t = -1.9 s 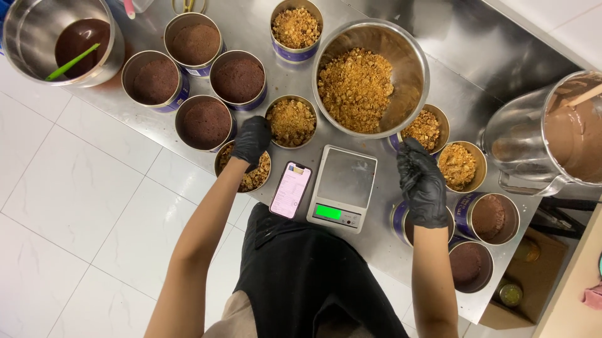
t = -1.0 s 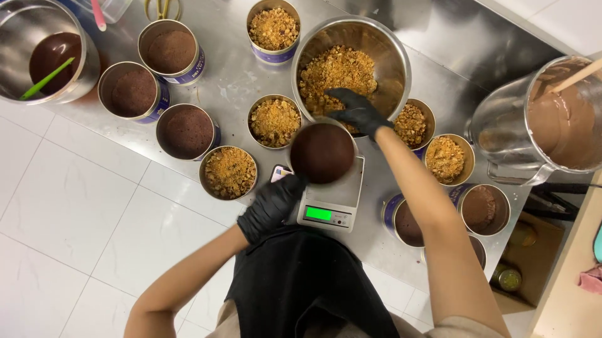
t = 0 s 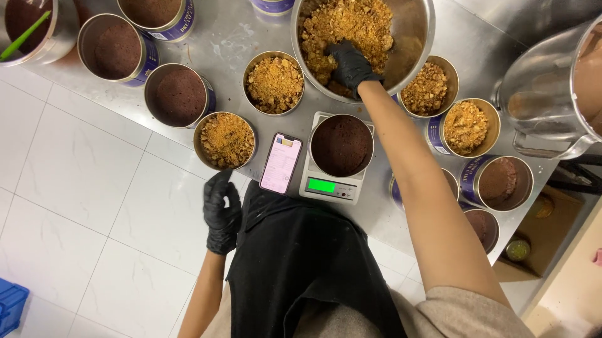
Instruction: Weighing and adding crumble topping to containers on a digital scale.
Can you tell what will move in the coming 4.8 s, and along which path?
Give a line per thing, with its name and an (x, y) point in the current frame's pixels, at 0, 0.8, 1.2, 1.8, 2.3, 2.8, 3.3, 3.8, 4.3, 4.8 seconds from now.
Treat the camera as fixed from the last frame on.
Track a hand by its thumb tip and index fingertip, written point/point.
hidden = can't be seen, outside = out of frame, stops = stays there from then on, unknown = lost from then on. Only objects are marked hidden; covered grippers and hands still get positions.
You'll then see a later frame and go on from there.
left hand: (234, 188)/(232, 172) (245, 190)/(247, 175) (268, 195)/(265, 191) (268, 187)/(268, 181) (270, 178)/(271, 174) (265, 180)/(266, 173) (261, 184)/(263, 175) stops
right hand: (335, 72)/(327, 51) (349, 72)/(342, 51) (351, 67)/(342, 50) (350, 51)/(355, 33) (363, 41)/(360, 31) (366, 46)/(362, 38) (338, 146)/(333, 124) (353, 161)/(337, 156) (347, 162)/(332, 136) (341, 167)/(336, 145)

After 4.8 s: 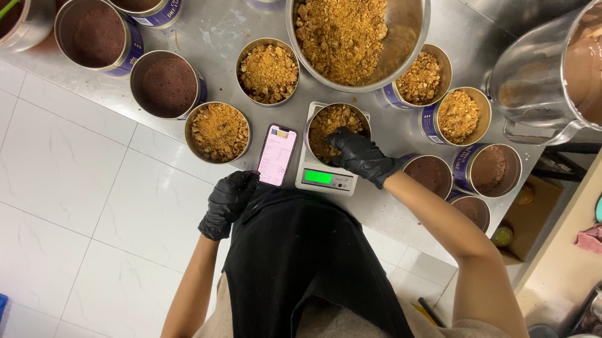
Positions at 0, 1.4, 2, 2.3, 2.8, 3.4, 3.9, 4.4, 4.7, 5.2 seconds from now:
right hand: (336, 162)/(331, 140) (350, 94)/(352, 87) (330, 158)/(321, 130) (337, 153)/(328, 145) (361, 52)/(368, 25) (348, 141)/(344, 133) (324, 157)/(319, 131) (323, 139)/(317, 122) (326, 141)/(321, 126) (332, 133)/(332, 125)

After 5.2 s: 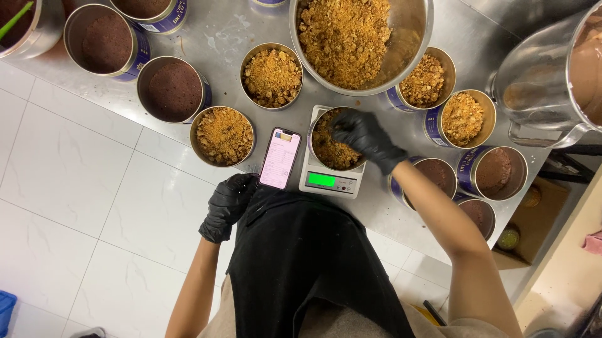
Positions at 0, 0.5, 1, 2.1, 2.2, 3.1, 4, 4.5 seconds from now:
right hand: (334, 135)/(334, 127) (384, 54)/(382, 35) (347, 154)/(341, 143) (374, 83)/(373, 66) (368, 102)/(364, 88) (325, 153)/(313, 138) (334, 136)/(336, 121) (391, 107)/(386, 92)

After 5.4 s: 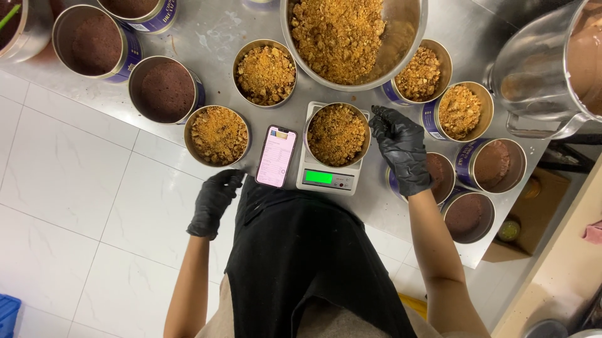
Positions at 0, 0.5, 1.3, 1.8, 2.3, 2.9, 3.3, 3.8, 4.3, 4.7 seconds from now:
round purple tin with chocolate base: (338, 135) (338, 135) (341, 132) (340, 133) (232, 115) (197, 72) stops
round purple tin of crumble: (216, 136) (225, 112) (199, 30) (196, 2) stops
round purple tin with chocolate base: (163, 90) (163, 90) (163, 90) (163, 90) (163, 90) (139, 84) (228, 135) (336, 137) stops
left hand: (244, 178)/(243, 175) (207, 129)/(216, 134) (213, 64)/(222, 71) (320, 146)/(313, 130) (222, 135)/(227, 142) (163, 102)/(172, 110) (211, 154)/(214, 145) (311, 144)/(307, 136) (260, 174)/(259, 173) (248, 181)/(250, 186)
right hand: (375, 127)/(374, 111) (369, 135)/(369, 123) (375, 137)/(374, 123) (378, 134)/(377, 124) (419, 131)/(416, 122) (403, 128)/(398, 117) (412, 122)/(407, 112) (423, 127)/(421, 116) (415, 127)/(409, 117) (400, 135)/(398, 119)

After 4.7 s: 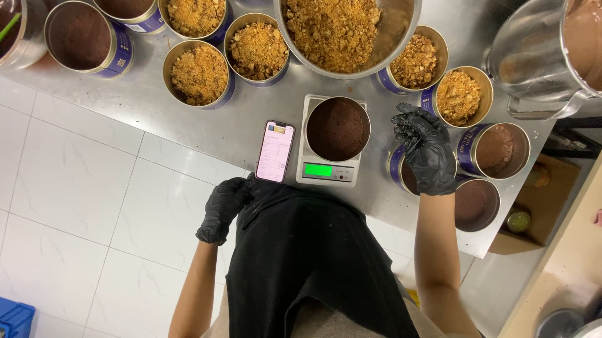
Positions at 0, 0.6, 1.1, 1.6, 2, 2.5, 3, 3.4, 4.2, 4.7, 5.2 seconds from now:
left hand: (250, 185)/(253, 189) (249, 186)/(247, 179) (224, 192)/(227, 197) (228, 187)/(232, 189) (230, 189)/(234, 181) (230, 186)/(234, 179) (233, 189)/(240, 180) (239, 186)/(243, 183) (239, 185)/(243, 182) (235, 191)/(240, 179) (233, 188)/(239, 178)
right hand: (401, 130)/(398, 114) (364, 40)/(360, 23) (322, 36)/outside (350, 42)/(344, 22) outside outside (338, 133)/(334, 109) (342, 144)/(326, 121) (349, 153)/(335, 139) (350, 144)/(347, 140) (339, 43)/(339, 25)

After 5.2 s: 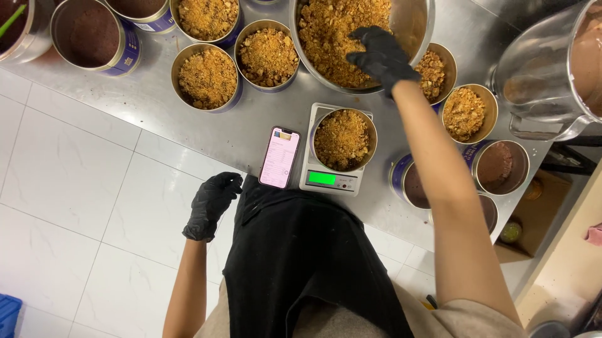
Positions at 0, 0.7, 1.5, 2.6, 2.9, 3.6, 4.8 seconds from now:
right hand: (347, 51)/(349, 34) (365, 70)/(361, 59) (355, 118)/(359, 106) (360, 167)/(345, 160) (336, 153)/(325, 131) (332, 154)/(321, 132) (337, 156)/(329, 136)

